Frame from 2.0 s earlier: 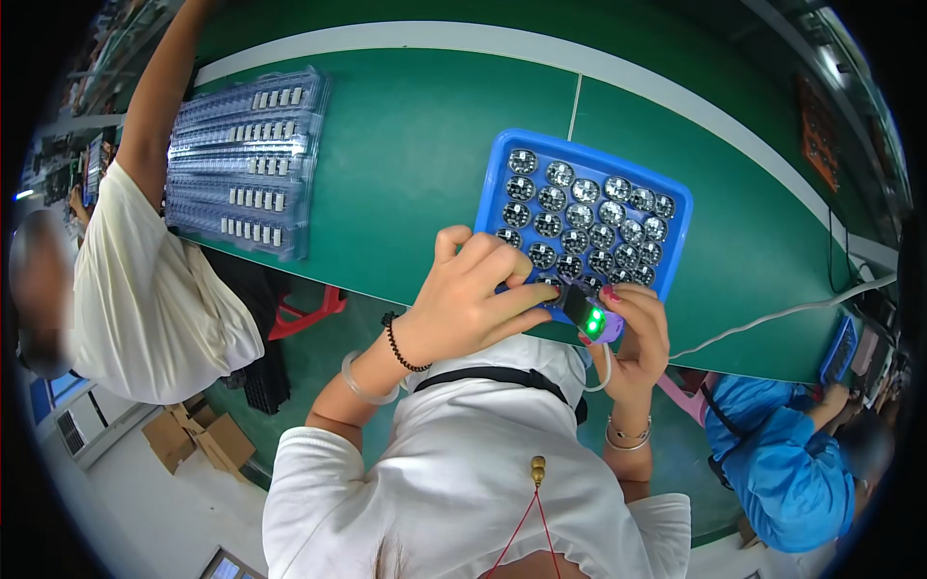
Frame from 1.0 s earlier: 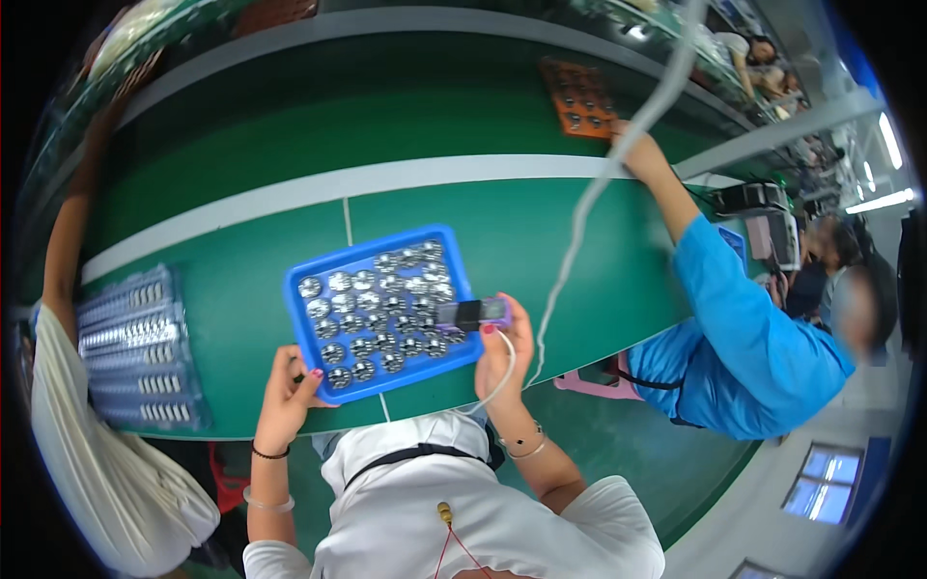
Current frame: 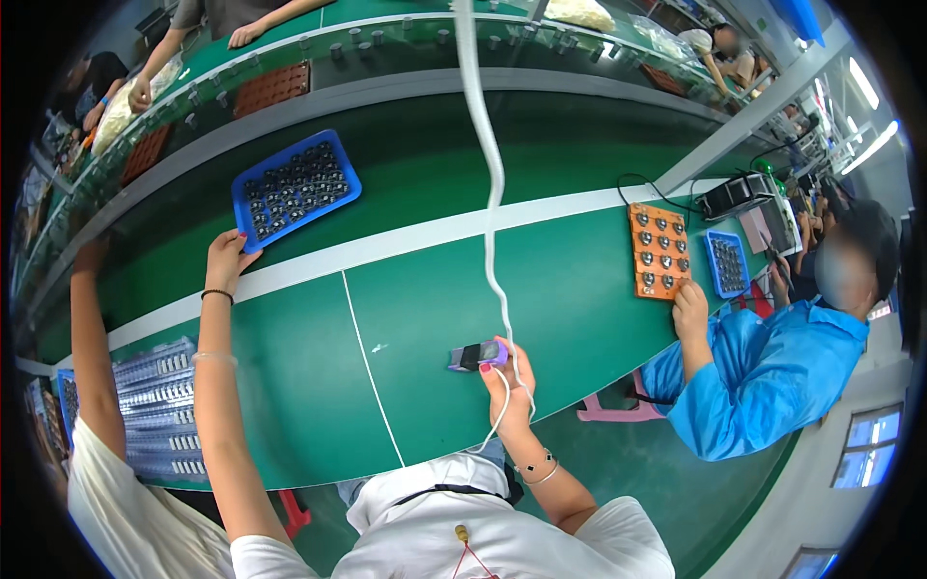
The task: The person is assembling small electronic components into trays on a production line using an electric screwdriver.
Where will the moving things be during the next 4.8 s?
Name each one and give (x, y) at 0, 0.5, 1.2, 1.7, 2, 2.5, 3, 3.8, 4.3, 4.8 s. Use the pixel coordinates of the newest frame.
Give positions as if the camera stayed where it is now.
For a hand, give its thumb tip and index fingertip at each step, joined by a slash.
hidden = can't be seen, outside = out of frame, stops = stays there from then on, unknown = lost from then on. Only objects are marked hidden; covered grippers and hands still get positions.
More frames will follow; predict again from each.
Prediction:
purple and black corded tester: (478, 356) (470, 357) (465, 358) (455, 363) (460, 364) (460, 367) (449, 363) stops
blue tray of round components: (297, 190) (282, 191) (258, 200) stops
left hand: (242, 235)/(246, 230) (234, 251)/(228, 240) (285, 407)/(256, 383) (295, 461)/(277, 451) (300, 460)/(285, 452) (303, 466)/(283, 459) (308, 431)/(284, 416) (84, 222)/(48, 161) unknown
right hand: (480, 364)/(493, 339) (466, 369)/(481, 341) (461, 369)/(477, 340) (444, 375)/(454, 346) (444, 375)/(454, 345) (442, 379)/(452, 348) (430, 376)/(440, 343) (439, 375)/(463, 332) (435, 376)/(457, 334) (438, 375)/(456, 337)

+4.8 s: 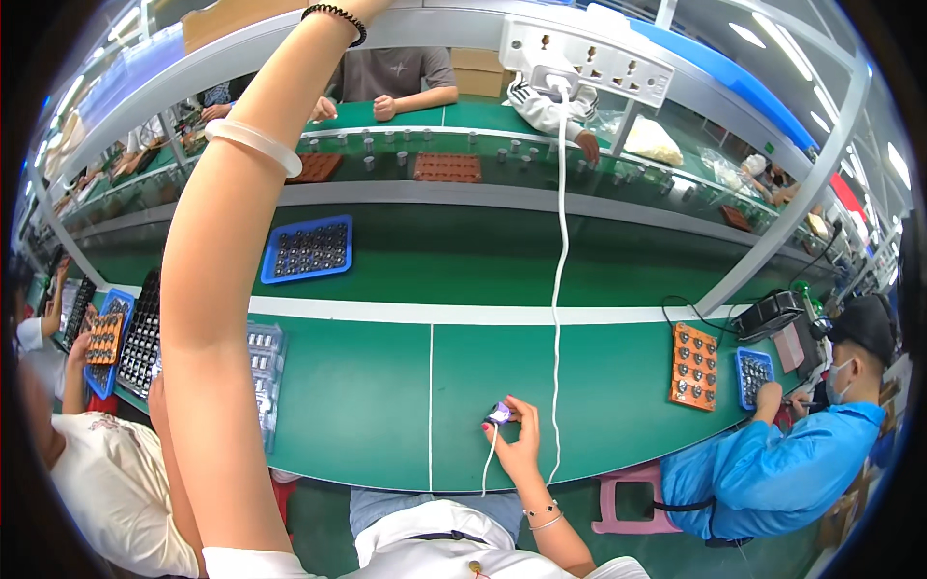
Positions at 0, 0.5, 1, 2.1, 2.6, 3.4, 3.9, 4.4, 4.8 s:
purple and black corded tester: (500, 414) (501, 415) (502, 412) (450, 447) (475, 448) (496, 437) (500, 434) (510, 434) (501, 442)
blue tray of round components: (463, 13) (380, 62) (264, 169) (373, 398) (397, 396) (416, 410) (404, 427) stops
left hand: outside outside (93, 246)/(98, 247) (369, 472)/(354, 471) (321, 407)/(315, 391) (349, 423)/(346, 406) (332, 447)/(327, 433) (427, 468)/(432, 436) (436, 461)/(441, 453)
right hand: (484, 427)/(508, 399) (486, 426)/(503, 402) (487, 422)/(501, 401) (444, 456)/(449, 428) (473, 447)/(474, 424) (495, 436)/(498, 414) (501, 438)/(501, 420) (513, 437)/(512, 420) (492, 453)/(502, 429)

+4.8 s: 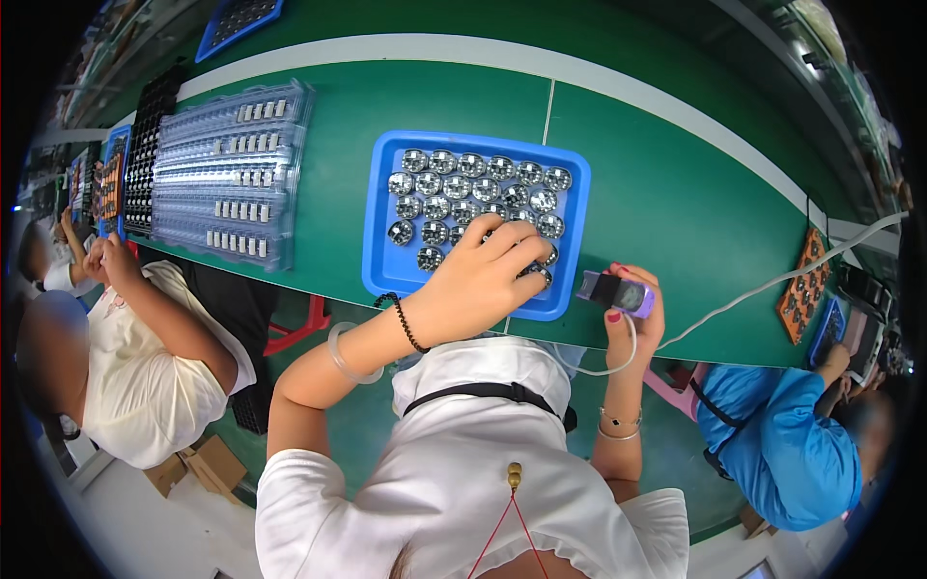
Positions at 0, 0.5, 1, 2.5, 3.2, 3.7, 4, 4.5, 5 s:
purple and black corded tester: (616, 292) (590, 319) (621, 303) (660, 289) (639, 289) (621, 275) (610, 285) (640, 279) (626, 262)
round silver component: (539, 276) (559, 292) (539, 289) stops
round silver component: (550, 226) (550, 226) (550, 226) (550, 226) (550, 226) (572, 243) (577, 259) (551, 242) (550, 244)
left hand: (521, 295)/(531, 284) (543, 313)/(552, 296) (525, 308)/(534, 296) (532, 280)/(538, 274) (534, 288)/(537, 273) (546, 262)/(557, 249) (556, 283)/(562, 270) (541, 262)/(545, 251) (547, 229)/(553, 214)
right hand: (602, 307)/(621, 270) (564, 331)/(587, 292) (613, 322)/(627, 280) (657, 310)/(674, 270) (629, 311)/(648, 270) (604, 290)/(630, 255) (585, 302)/(615, 262) (630, 299)/(649, 257) (612, 278)/(636, 240)

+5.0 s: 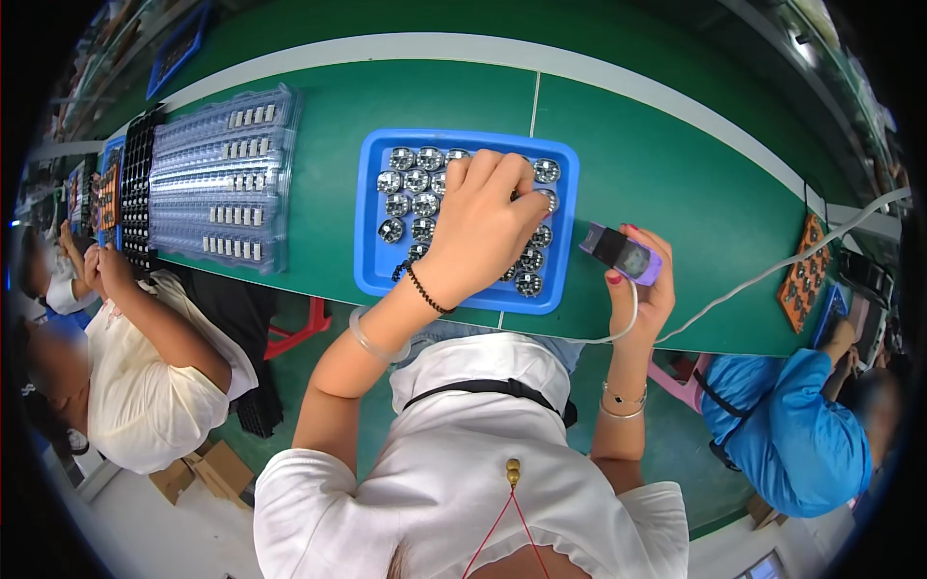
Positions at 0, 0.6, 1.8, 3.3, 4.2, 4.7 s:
purple and black corded tester: (620, 252) (637, 253) (621, 245) (625, 226) (613, 239) (590, 251)
round silver component: (546, 171) (546, 171) (575, 218) hidden (543, 183) (543, 183)
round silver component: hidden hidden hidden (557, 193) (519, 165) (519, 165)
round silver component: hidden hidden hidden hidden (506, 190) (547, 225)
left hand: (538, 221)/(543, 206) (540, 231)/(543, 222) (554, 233)/(555, 223) (536, 211)/(544, 197) (500, 207)/(501, 198) (528, 247)/(530, 231)
right hand: (605, 268)/(629, 229) (624, 275)/(643, 231) (592, 267)/(622, 224) (617, 247)/(639, 203) (599, 259)/(623, 216) (565, 268)/(596, 222)

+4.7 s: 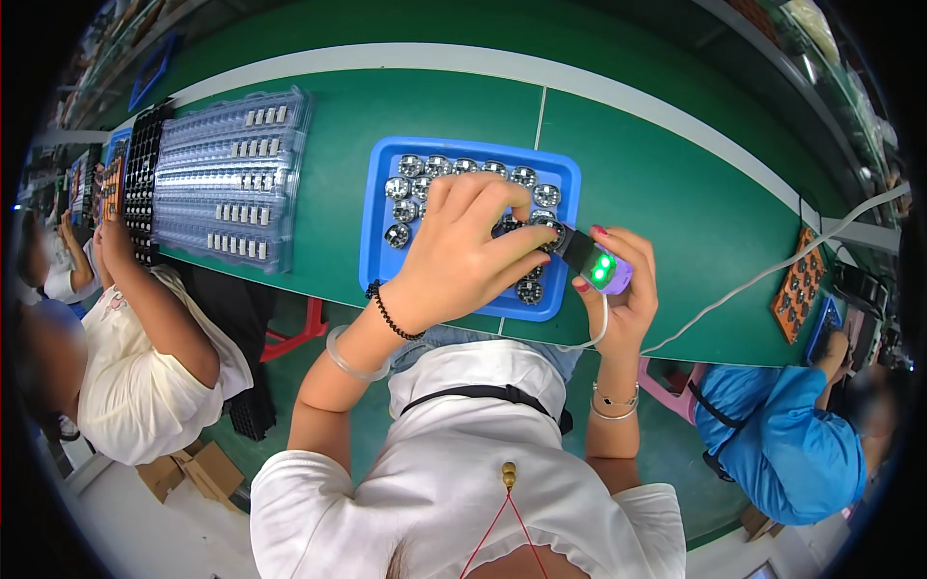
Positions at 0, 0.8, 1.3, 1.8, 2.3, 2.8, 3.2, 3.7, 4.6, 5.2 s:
purple and black corded tester: (591, 261) (625, 255) (617, 260) (586, 273) (620, 259) (603, 273) (581, 291) (584, 291) (576, 307) (567, 317)
round silver component: (552, 234) (517, 199) stops
round silver component: hidden (513, 224) (516, 226) (549, 248) (515, 226) stops
round silver component: hidden (510, 250) (510, 250) (510, 250) (510, 250) (511, 252) (539, 265) (535, 269) (510, 254) (510, 254)
round silver component: (505, 275) (505, 275) (505, 275) (505, 275) (505, 275) hidden hidden hidden (507, 283) (512, 302)
left hand: (532, 256)/(535, 240) (507, 209)/(507, 206) (510, 244)/(514, 230) (528, 272)/(532, 259) (509, 239)/(510, 231) (505, 266)/(502, 253) (521, 294)/(529, 282) (521, 294)/(525, 279) (494, 300)/(493, 291) (500, 323)/(502, 309)
right hand: (566, 277)/(597, 233) (611, 272)/(634, 238) (606, 279)/(627, 243) (563, 290)/(588, 248) (610, 280)/(631, 241) (584, 292)/(609, 252) (550, 309)/(580, 265) (555, 315)/(584, 267) (555, 328)/(581, 284) (541, 342)/(565, 299)

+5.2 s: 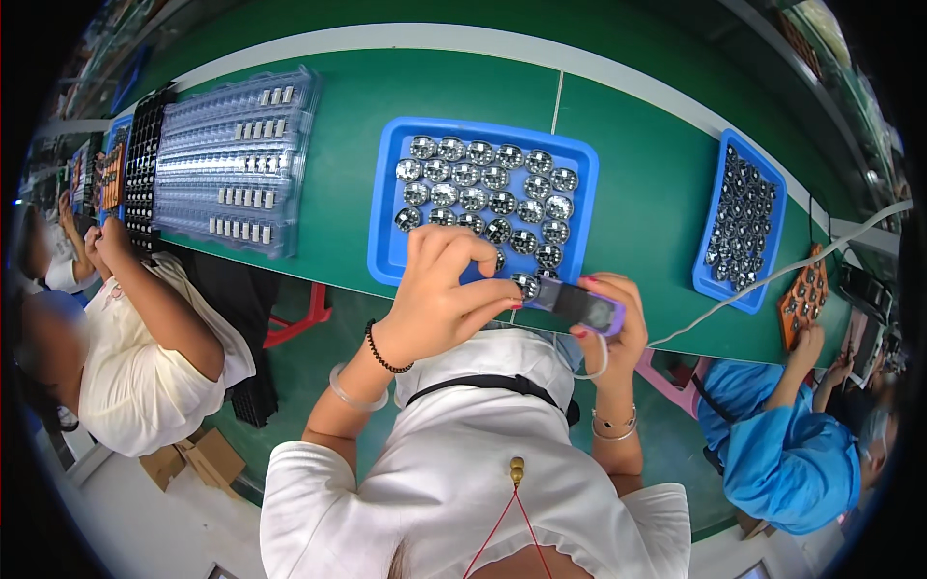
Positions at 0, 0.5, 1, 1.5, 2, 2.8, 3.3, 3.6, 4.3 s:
purple and black corded tester: (579, 305) (589, 305) (588, 301) (571, 297) (567, 298) (561, 309) (571, 302) (571, 301) (556, 308)
round silver component: (526, 288) (528, 286) (509, 260) stops
round silver component: hidden hidden hidden (488, 263) (483, 264) (513, 283) (525, 278) (524, 279) (514, 288)
left hand: (510, 310)/(513, 296) (520, 307)/(519, 300) (511, 295)/(504, 276) (491, 281)/(481, 271) (477, 284)/(479, 273) (500, 314)/(501, 301) (469, 272)/(470, 255) (444, 266)/(450, 255) (493, 310)/(502, 286)
right hand: (552, 331)/(578, 287) (571, 328)/(595, 282) (569, 324)/(594, 280) (546, 319)/(570, 273) (544, 321)/(567, 275) (528, 333)/(557, 281) (545, 322)/(570, 276) (544, 321)/(569, 276) (533, 328)/(552, 284)

